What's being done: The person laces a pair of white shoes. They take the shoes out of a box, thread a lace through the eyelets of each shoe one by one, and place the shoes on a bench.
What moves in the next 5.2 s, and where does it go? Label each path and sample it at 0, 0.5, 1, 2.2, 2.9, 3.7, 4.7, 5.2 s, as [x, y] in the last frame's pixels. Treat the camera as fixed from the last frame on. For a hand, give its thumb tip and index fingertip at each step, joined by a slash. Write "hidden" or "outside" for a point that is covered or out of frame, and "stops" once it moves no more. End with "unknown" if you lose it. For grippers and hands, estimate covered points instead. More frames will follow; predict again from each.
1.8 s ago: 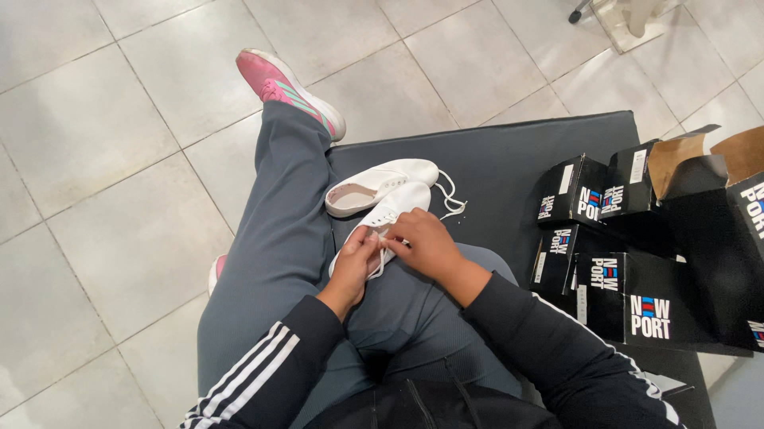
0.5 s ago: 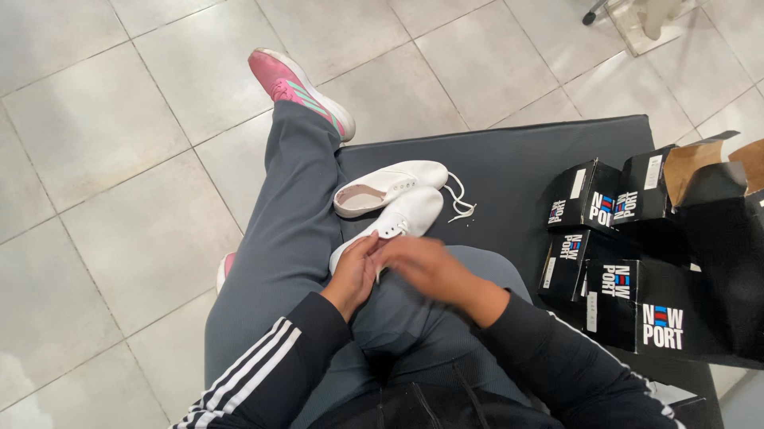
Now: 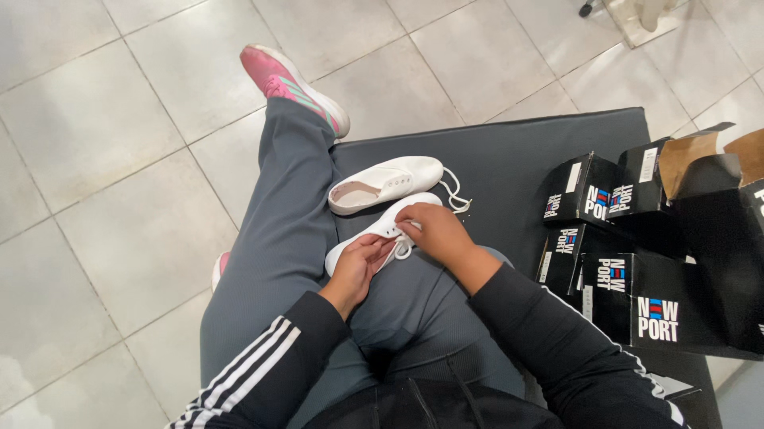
white canvas shoe: [382, 230] [383, 228] [381, 230] [379, 233] [377, 240] [386, 237] [397, 211] [394, 217]
white shoelace: [401, 247] [400, 247] [390, 246] [390, 245] [371, 232] [374, 228] [386, 221] [391, 228]
left hand: [384, 247]/[390, 234] [383, 246]/[388, 235] [385, 240]/[380, 232] [389, 243]/[388, 235] [344, 226]/[352, 227] [361, 228]/[365, 227] [374, 229]/[372, 223] [384, 232]/[390, 223]
right hand: [399, 230]/[396, 226] [398, 233]/[397, 230] [390, 237]/[387, 225] [404, 240]/[384, 237] [384, 254]/[397, 244] [402, 232]/[402, 240] [371, 281]/[372, 276] [398, 232]/[393, 228]

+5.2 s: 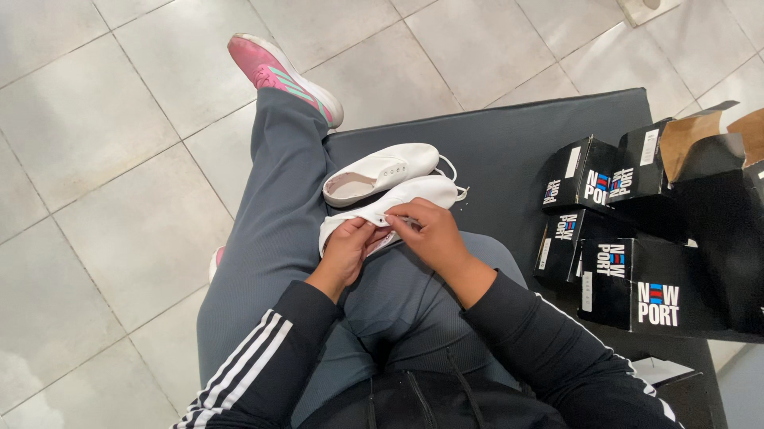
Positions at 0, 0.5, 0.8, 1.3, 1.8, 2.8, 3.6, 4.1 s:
white canvas shoe: [388, 207] [383, 213] [380, 215] [389, 208] [390, 206] [368, 211] [380, 205] [386, 220]
white shoelace: [384, 219] [386, 231] [386, 231] [343, 223] [341, 223] [381, 218] [376, 218] [380, 232]
left hand: [378, 223]/[384, 214] [385, 226]/[392, 217] [386, 226]/[392, 221] [365, 216]/[380, 219] [344, 207]/[377, 220] [362, 220]/[374, 215] [356, 213]/[359, 218] [380, 233]/[375, 220]
right hand: [391, 223]/[387, 219] [394, 229]/[394, 230] [395, 225]/[389, 222] [390, 227]/[382, 226] [359, 258]/[352, 259] [377, 212]/[374, 202] [376, 262]/[365, 261] [361, 282]/[350, 280]

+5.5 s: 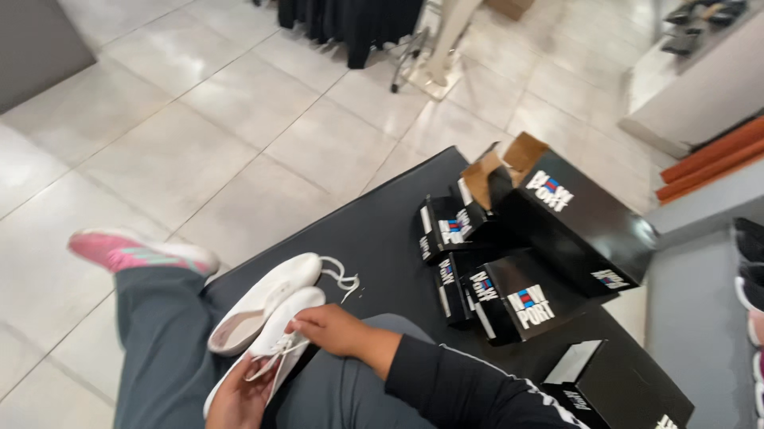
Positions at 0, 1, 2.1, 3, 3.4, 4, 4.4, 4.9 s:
white canvas shoe: [275, 342] [276, 346] [286, 352] [279, 313] [284, 342] [305, 285] [377, 246] [388, 264]
white shoelace: [275, 352] [279, 349] [289, 350] [270, 328] [270, 367] [285, 310] [362, 252] hidden
left hand: [251, 356]/[260, 361] [285, 363]/[286, 350] [286, 375]/[292, 368] [247, 382]/[247, 364] [276, 374]/[272, 357] [279, 334]/[284, 321] [209, 378]/[214, 366] [259, 363]/[243, 335]
right hand: [294, 330]/[287, 339] [289, 354]/[284, 349] [302, 303]/[309, 286] [320, 265]/[309, 269] [317, 297]/[309, 294] [329, 278]/[303, 274] [389, 222]/[367, 233] [354, 260]/[351, 249]

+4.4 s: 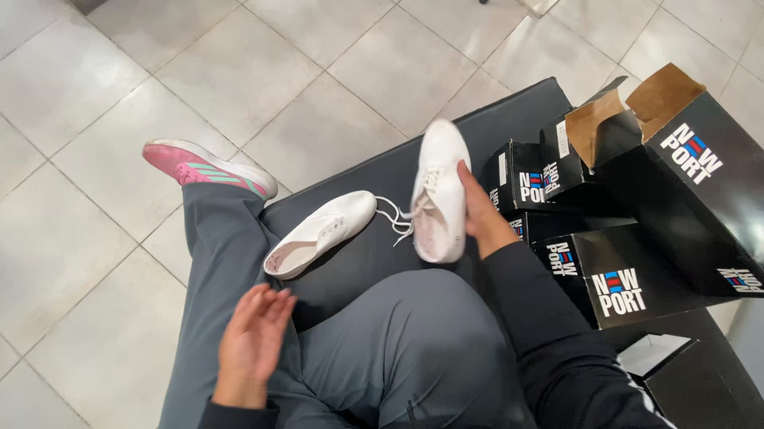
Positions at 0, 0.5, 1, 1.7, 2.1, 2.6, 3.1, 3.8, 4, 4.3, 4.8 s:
white canvas shoe: [441, 193] [449, 216] stops
white canvas shoe: [321, 232] [321, 232] [320, 256] [306, 280] [306, 280] [306, 280] [306, 280] [318, 258] stops
white shoelace: [423, 197] hidden hidden [453, 212] stops
white shoelace: [394, 219] [394, 219] [385, 217] [312, 299] [285, 259] [245, 262] [261, 237] [315, 212] [308, 216] [306, 217] [313, 216]
left hand: [261, 301]/[266, 290] [308, 293]/[295, 264] [336, 308]/[340, 298] [321, 290]/[321, 306] [241, 271]/[244, 285] [109, 307]/[118, 312] [129, 296]/[133, 290] [322, 244]/[319, 241] [330, 248]/[326, 243] [332, 247]/[329, 243] [338, 245]/[335, 241]
right hand: [460, 167]/[431, 176] [413, 205]/[411, 192] [394, 238]/[399, 239] [319, 287]/[323, 288] [341, 229]/[349, 245] [378, 200]/[379, 217] [379, 189]/[374, 191] [331, 238]/[330, 230] [333, 239]/[332, 231] [335, 239]/[335, 233] [335, 239]/[339, 235]

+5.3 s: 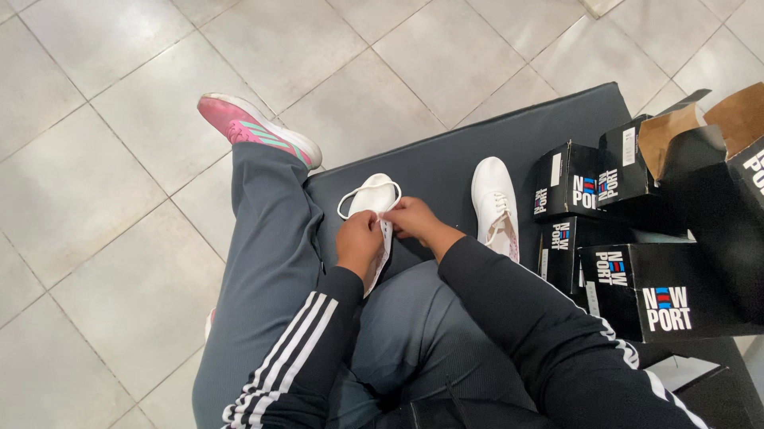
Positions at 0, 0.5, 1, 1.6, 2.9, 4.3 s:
white canvas shoe: [377, 226] [380, 229] [373, 231] [360, 231] [329, 250] [347, 255]
white shoelace: [368, 188] [370, 190] [355, 197] [328, 227] [301, 207] [319, 212]
left hand: [382, 223]/[380, 221] [384, 226]/[381, 226] [372, 245]/[368, 245] [315, 256]/[314, 249] [309, 231]/[297, 227] [336, 239]/[322, 244]
right hand: [378, 218]/[385, 217] [385, 224]/[387, 221] [367, 248]/[377, 212] [350, 278]/[358, 268] [337, 247]/[329, 234] [334, 240]/[331, 232]

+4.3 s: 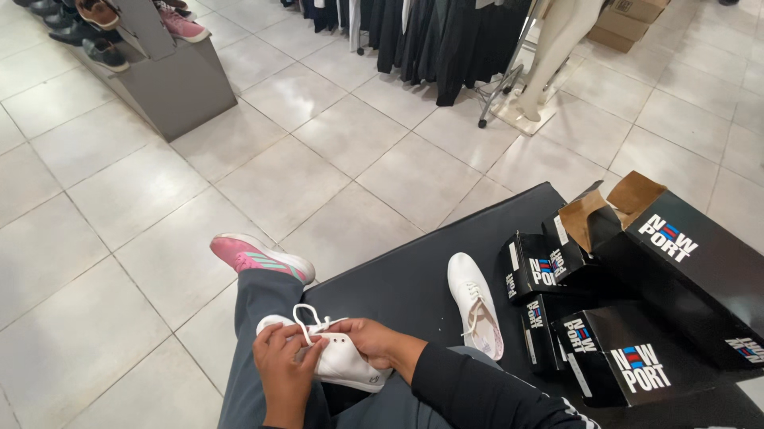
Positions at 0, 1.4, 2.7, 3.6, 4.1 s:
white canvas shoe: [331, 354] [339, 336] stops
white shoelace: [308, 321] [341, 324] stops
left hand: [324, 344]/[311, 350] [324, 325]/[306, 306] [325, 324]/[330, 321] [342, 329]/[344, 326] [345, 347]/[325, 315]
right hand: [323, 346]/[320, 339] [350, 360]/[354, 362] [358, 312]/[354, 306] [343, 321]/[343, 315] [355, 309]/[350, 308]

